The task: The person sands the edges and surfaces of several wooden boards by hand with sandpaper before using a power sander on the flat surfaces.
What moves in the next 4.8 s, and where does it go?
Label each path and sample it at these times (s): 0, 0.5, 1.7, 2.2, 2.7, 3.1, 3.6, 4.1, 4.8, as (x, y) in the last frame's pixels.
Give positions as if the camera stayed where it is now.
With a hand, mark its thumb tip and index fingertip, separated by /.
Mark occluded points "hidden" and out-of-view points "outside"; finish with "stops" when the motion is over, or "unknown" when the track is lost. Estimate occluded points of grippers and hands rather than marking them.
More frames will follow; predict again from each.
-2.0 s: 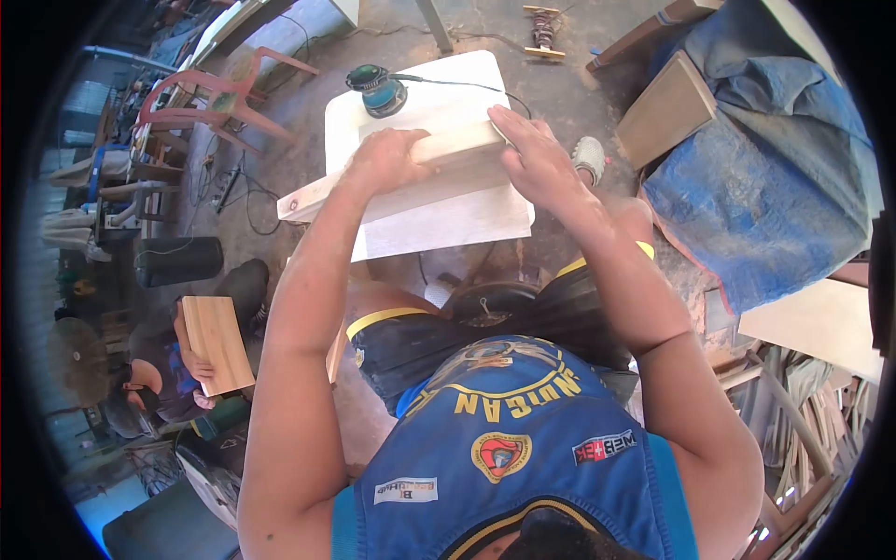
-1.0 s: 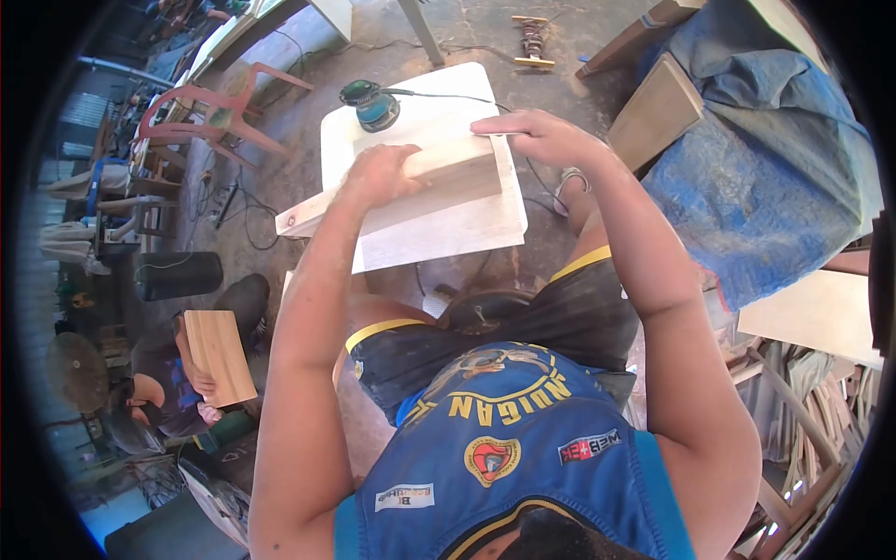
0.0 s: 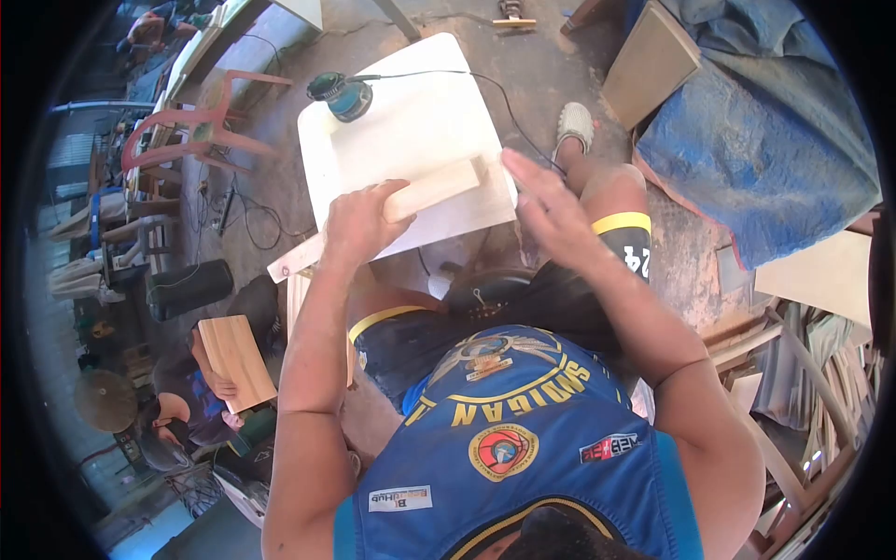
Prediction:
thick laminated wooden board: (395, 207) (400, 212) (402, 204) (412, 199) (414, 198) (405, 198) (407, 199) (394, 197) (407, 193)
round sandpaper disc: (474, 174) (496, 210) (487, 197) hidden hidden hidden hidden hidden (505, 191)
left hand: (408, 218)/(402, 185) (417, 248)/(418, 211) (411, 240)/(414, 202) (410, 237)/(414, 198) (407, 232)/(411, 195) (405, 236)/(410, 196) (409, 240)/(413, 200) (409, 226)/(410, 190) (411, 221)/(408, 186)
right hand: (526, 202)/(508, 158) (520, 220)/(473, 192) (494, 199)/(469, 169) (499, 202)/(471, 167) (497, 197)/(469, 161) (486, 185)/(468, 159) (497, 194)/(471, 167) (496, 192)/(471, 152) (505, 199)/(481, 158)

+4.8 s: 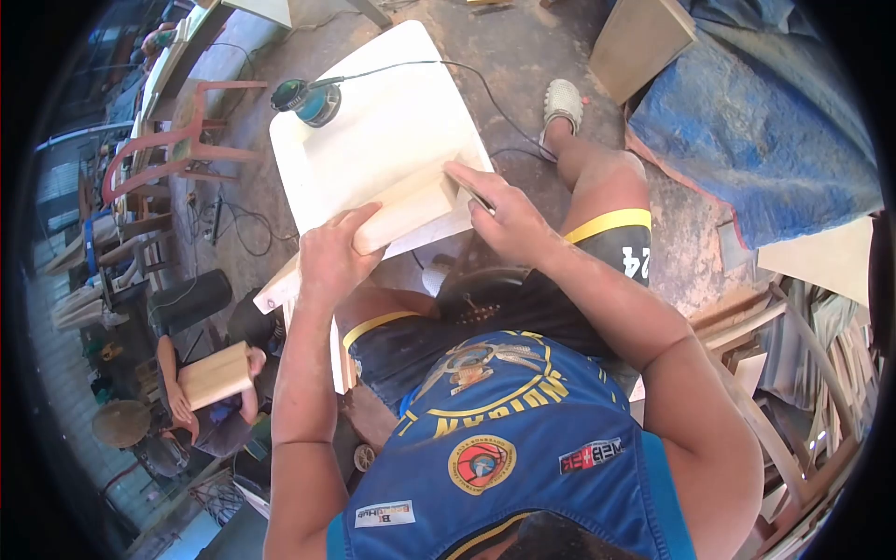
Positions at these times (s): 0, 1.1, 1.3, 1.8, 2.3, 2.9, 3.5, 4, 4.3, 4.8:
thick laminated wooden board: (375, 213) (373, 211) (371, 216) (371, 217) (354, 222) (369, 219) (378, 211) (371, 220) (366, 220) (377, 221)
round sandpaper disc: (480, 202) (453, 192) (453, 201) (447, 206) (460, 202) (450, 199) (455, 197) hidden hidden hidden
left hand: (382, 241)/(376, 205) (380, 250)/(377, 212) (381, 254)/(378, 217) (383, 253)/(380, 216) (383, 253)/(379, 214) (384, 243)/(376, 207) (380, 252)/(378, 211) (378, 259)/(381, 218) (383, 261)/(382, 217) (385, 259)/(383, 215)
right hand: (481, 210)/(451, 168) (475, 202)/(438, 166) (480, 208)/(436, 178) (476, 218)/(427, 192) (475, 217)/(447, 172) (475, 214)/(445, 166) (482, 215)/(445, 171) (487, 202)/(441, 179) (476, 205)/(433, 185) (470, 175)/(449, 151)

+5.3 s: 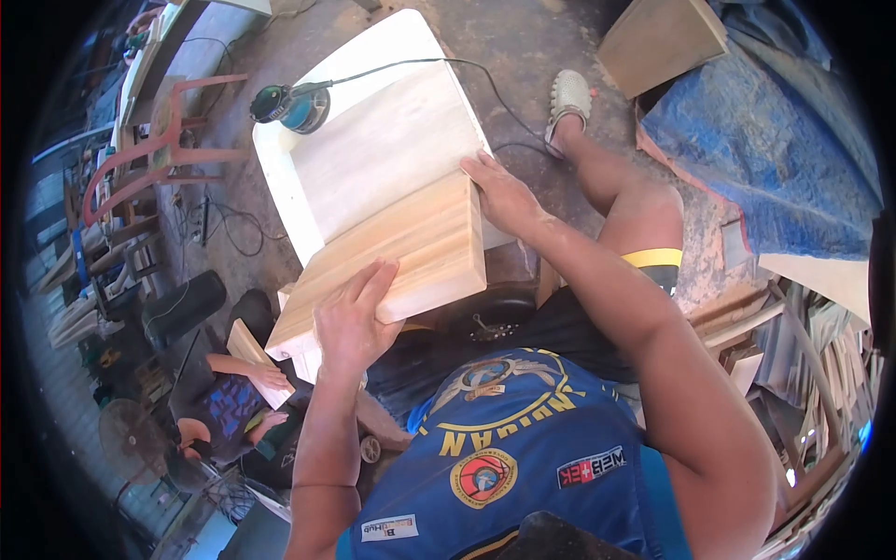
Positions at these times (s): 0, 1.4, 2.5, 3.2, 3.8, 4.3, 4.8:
thick laminated wooden board: (389, 255) (373, 281) (313, 335) (362, 336) (392, 346) (391, 357) (368, 364)
round sandpaper disc: hidden hidden (235, 310) (443, 338) (548, 379) (478, 415) (469, 398)
left hand: (397, 309)/(392, 265) (389, 300)/(376, 261) (241, 349)/(181, 299) (366, 363)/(308, 327) (389, 383)/(357, 360) (392, 385)/(356, 363) (345, 401)/(303, 372)
right hand: (487, 188)/(465, 163) (486, 248)/(450, 214) (274, 328)/(225, 297) (453, 359)/(389, 318) (574, 387)/(508, 360) (508, 417)/(433, 411) (503, 402)/(409, 395)

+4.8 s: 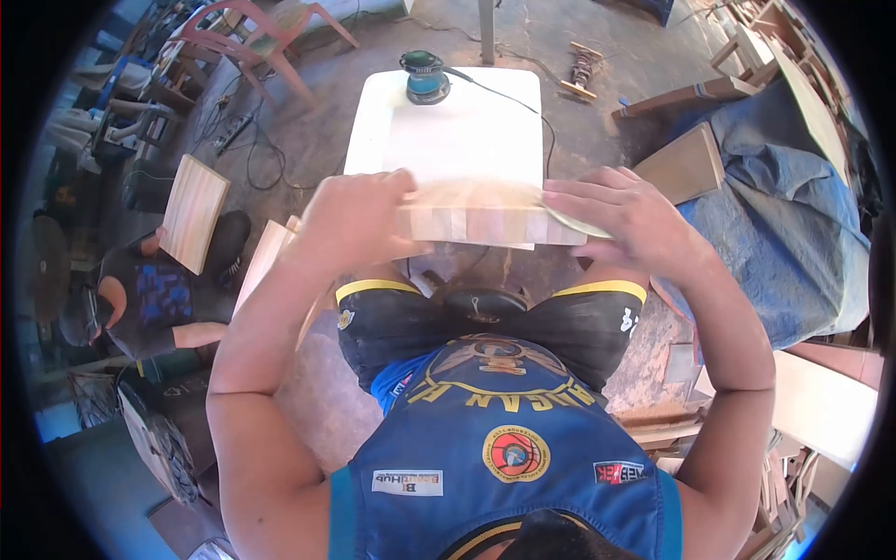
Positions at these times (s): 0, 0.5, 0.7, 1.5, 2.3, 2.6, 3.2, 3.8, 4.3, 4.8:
thick laminated wooden board: (473, 210) (440, 208) (431, 206) (456, 200) (447, 188) (494, 190) (504, 197) (510, 200) (510, 198) (512, 192)
round sandpaper disc: (577, 221) (521, 220) (478, 222) (577, 199) (484, 190) (667, 183) (584, 206) (608, 221) (610, 214) (601, 199)
left hand: (419, 240)/(401, 195) (418, 235)/(385, 168) (420, 240)/(395, 168) (413, 224)/(396, 137) (411, 218)/(406, 136) (455, 213)/(460, 152) (493, 226)/(484, 181) (488, 228)/(486, 186) (480, 230)/(481, 186) (485, 219)/(484, 176)
right hand: (583, 250)/(549, 197) (539, 242)/(495, 195) (505, 243)/(460, 197) (576, 220)/(544, 176) (506, 213)/(459, 171) (653, 205)/(646, 154) (593, 224)/(565, 186) (606, 231)/(588, 193) (608, 233)/(594, 182) (595, 215)/(584, 167)

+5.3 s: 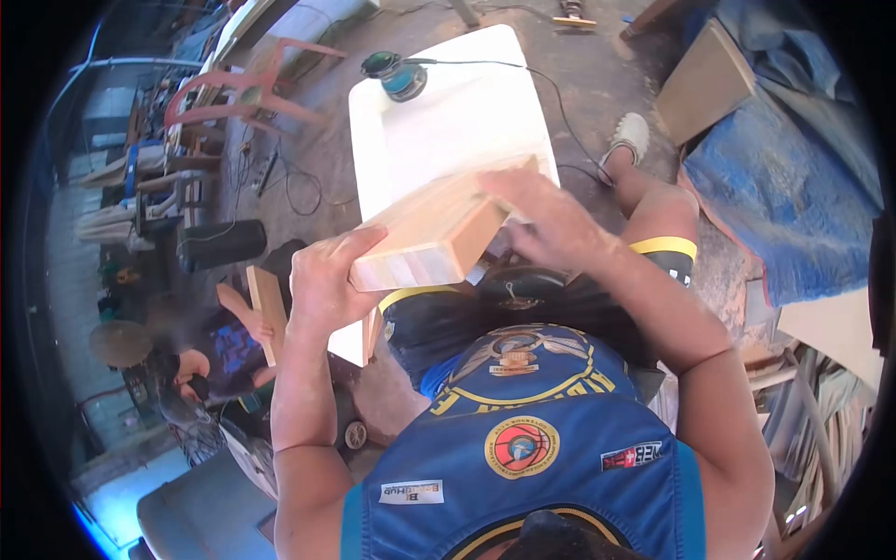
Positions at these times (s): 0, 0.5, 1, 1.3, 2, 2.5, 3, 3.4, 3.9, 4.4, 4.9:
thick laminated wooden board: (437, 224) (402, 240) (373, 244) (320, 233) (324, 205) (319, 214) (334, 219) (341, 230) (385, 219) (366, 234) (359, 265)
round sandpaper disc: hidden hidden hidden (265, 238) hidden hidden hidden hidden hidden (520, 222) (507, 240)
left hand: (388, 276)/(379, 230) (341, 298)/(326, 266) (332, 295)/(317, 260) (316, 263)/(298, 227) (299, 237)/(272, 220) (295, 238)/(268, 208) (290, 257)/(268, 237) (292, 272)/(273, 250) (288, 274)/(270, 252) (284, 271)/(269, 253) (253, 321)/(265, 270)
right hand: (510, 223)/(484, 181) (485, 203)/(470, 171) (424, 236)/(394, 203) (294, 278)/(255, 229) (300, 247)/(276, 201) (325, 228)/(300, 184) (383, 222)/(359, 188) (408, 220)/(387, 190) (312, 283)/(287, 251) (494, 179)/(488, 192) (482, 227)/(481, 225)

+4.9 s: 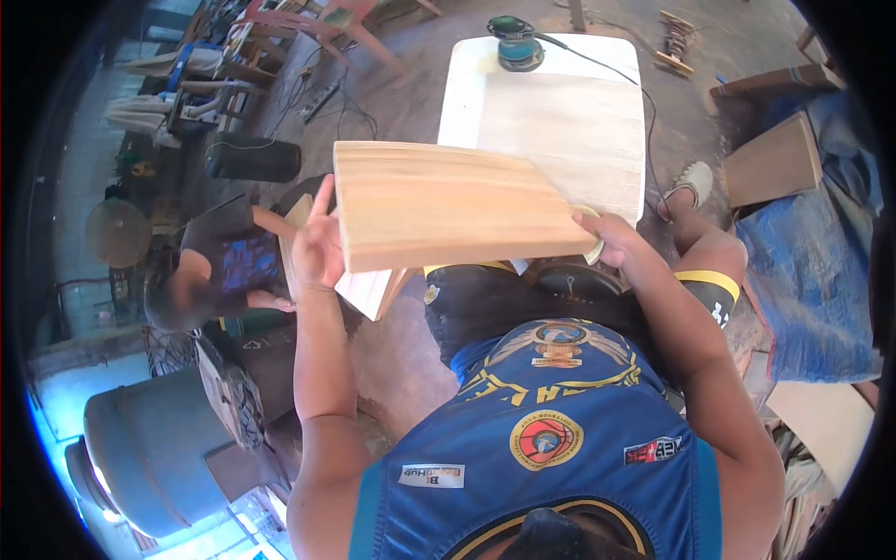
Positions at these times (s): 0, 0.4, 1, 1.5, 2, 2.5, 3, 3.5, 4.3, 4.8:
thick laminated wooden board: (451, 206) (472, 198) (554, 108) (577, 105) (587, 114) (578, 143) (588, 137) (574, 144) (561, 137) (556, 155)
round sandpaper disc: (591, 235) (616, 207) (720, 148) (726, 116) (726, 113) (608, 25) (622, 36) (566, 36) (610, 63) (531, 58)
left hand: (315, 224)/(341, 174) (366, 213)/(373, 181) (380, 123)/(405, 115) (449, 131)/(470, 120) (478, 155)/(478, 133) (602, 102)/(568, 35) (593, 104)/(560, 45) (580, 109)/(549, 47) (556, 109)/(530, 48) (557, 123)/(539, 59)
right hand: (574, 215)/(568, 213) (592, 210)/(592, 183) (686, 173)/(708, 110) (704, 155)/(709, 84) (712, 139)/(709, 79) (636, 79)/outside (648, 76)/(631, 11) (609, 71)/(581, 8) (627, 82)/(596, 31) (580, 92)/(532, 39)

